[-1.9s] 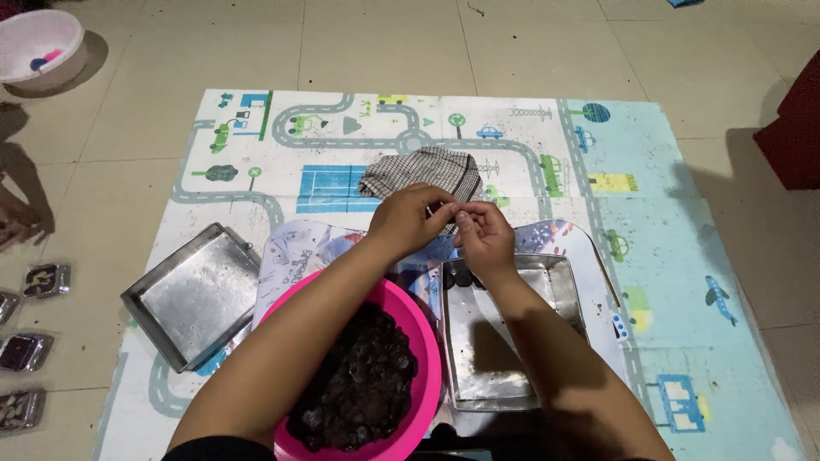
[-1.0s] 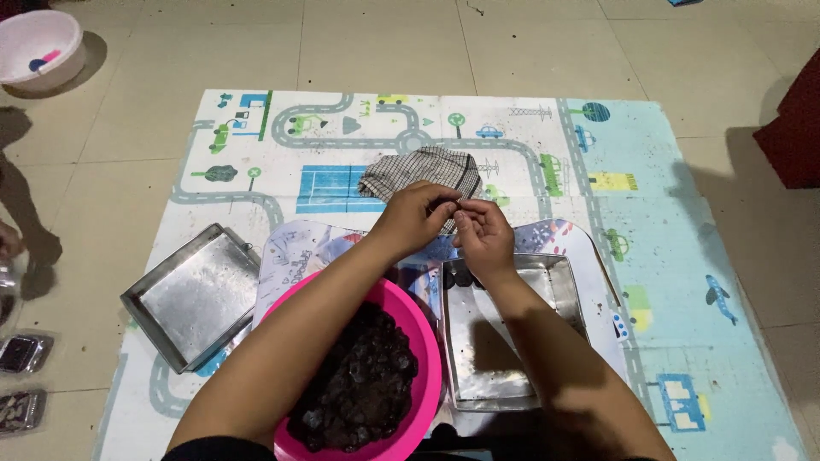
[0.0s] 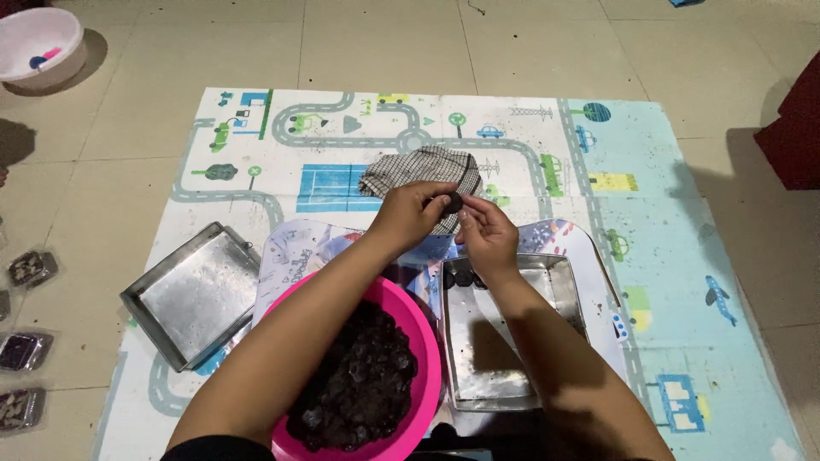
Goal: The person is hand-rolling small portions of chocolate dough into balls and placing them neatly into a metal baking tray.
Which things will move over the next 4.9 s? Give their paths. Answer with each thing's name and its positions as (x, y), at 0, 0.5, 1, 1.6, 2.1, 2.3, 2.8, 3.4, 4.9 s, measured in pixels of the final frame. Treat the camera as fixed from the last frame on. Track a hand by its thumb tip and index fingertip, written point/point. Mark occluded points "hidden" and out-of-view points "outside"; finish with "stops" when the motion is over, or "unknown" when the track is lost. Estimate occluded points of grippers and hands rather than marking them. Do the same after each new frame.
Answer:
small dark chocolate dough ball: (452, 202) (454, 204) (451, 202) (451, 203) (457, 206) (457, 206) (456, 209) (456, 204) (528, 184)
left hand: (445, 198)/(455, 186) (447, 201)/(456, 191) (447, 212)/(457, 181) (451, 215)/(459, 187) (446, 216)/(460, 190) (447, 215)/(460, 191) (444, 215)/(458, 195) (445, 209)/(458, 193) (454, 250)/(449, 240)
right hand: (463, 214)/(464, 196) (463, 215)/(465, 198) (464, 212)/(466, 197) (463, 213)/(464, 200) (472, 211)/(469, 199) (471, 211)/(468, 198) (470, 213)/(467, 200) (461, 215)/(468, 195) (532, 190)/(542, 181)

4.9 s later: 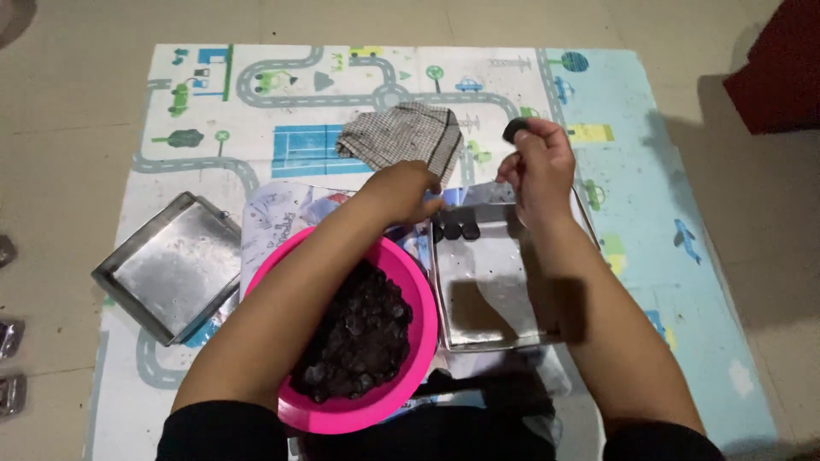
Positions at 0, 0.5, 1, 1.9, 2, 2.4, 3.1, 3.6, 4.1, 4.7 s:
small dark chocolate dough ball: (515, 129) (493, 232) stops
left hand: (443, 203)/(437, 193) (435, 214)/(438, 211) (435, 214)/(435, 213) (435, 215)/(435, 216) (433, 217)/(434, 216) (433, 215)/(436, 216) (434, 216)/(435, 214) (437, 215)/(434, 209) (446, 194)/(441, 181) (445, 179)/(443, 176)
right hand: (520, 136)/(530, 126) (489, 243)/(495, 216) (492, 252)/(498, 244) (419, 306)/(422, 299) (388, 329)/(392, 317) (394, 306)/(403, 314) (376, 323)/(389, 323) (458, 172)/(458, 162) (457, 175)/(453, 165) (458, 179)/(456, 166)

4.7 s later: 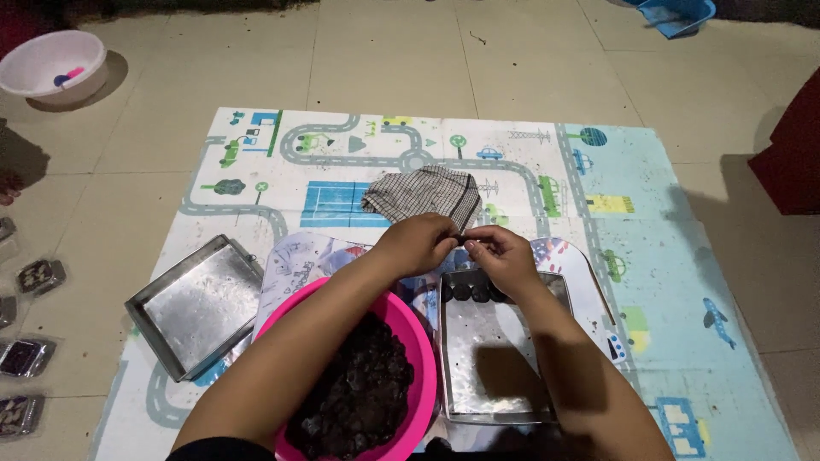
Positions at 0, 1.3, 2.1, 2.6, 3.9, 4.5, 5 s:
left hand: (453, 241)/(452, 239) (456, 242)/(455, 237) (454, 244)/(450, 241) (455, 247)/(448, 245) (454, 247)/(450, 242) (456, 240)/(459, 230) (454, 234)/(465, 220)

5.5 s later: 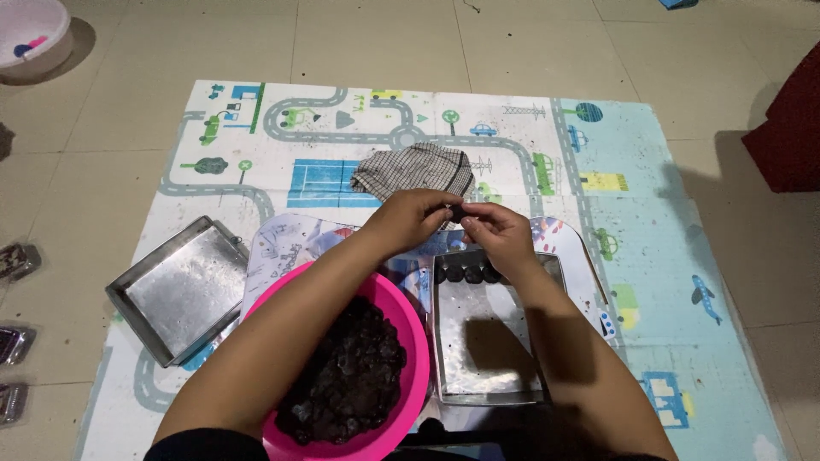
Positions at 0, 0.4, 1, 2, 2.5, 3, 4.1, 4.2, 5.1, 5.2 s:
left hand: (449, 212)/(461, 200) (451, 214)/(457, 208) (446, 218)/(450, 211) (447, 214)/(453, 206) (449, 221)/(450, 217) (450, 213)/(452, 212) (452, 218)/(455, 216) (450, 214)/(455, 210) (449, 222)/(451, 216) (452, 224)/(452, 217)

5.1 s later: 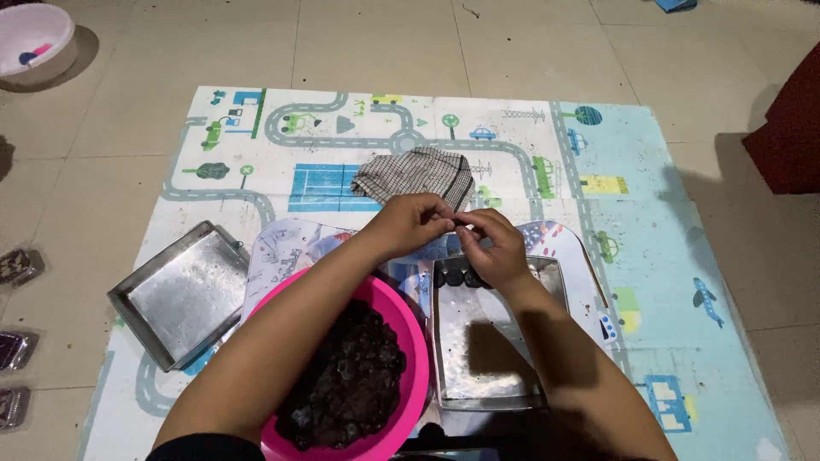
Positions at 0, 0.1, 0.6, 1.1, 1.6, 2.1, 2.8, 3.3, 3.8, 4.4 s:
small dark chocolate dough ball: (459, 222) (458, 221) (457, 219) (457, 222) (542, 208) (508, 282) (506, 280) (505, 277) (495, 284) (495, 284)
left hand: (448, 227)/(450, 220) (451, 228)/(451, 221) (449, 226)/(450, 214) (445, 228)/(450, 217) (444, 265)/(441, 257) (437, 262)/(438, 259) (436, 263)/(437, 262) (437, 263)/(437, 261) (434, 266)/(436, 265) (430, 265)/(435, 265)
right hand: (459, 227)/(458, 213) (459, 227)/(459, 213) (461, 225)/(461, 208) (459, 226)/(460, 212) (554, 211)/(559, 203) (510, 285)/(511, 279) (506, 294)/(510, 283) (503, 287)/(512, 272) (387, 364)/(391, 353) (378, 366)/(377, 353)

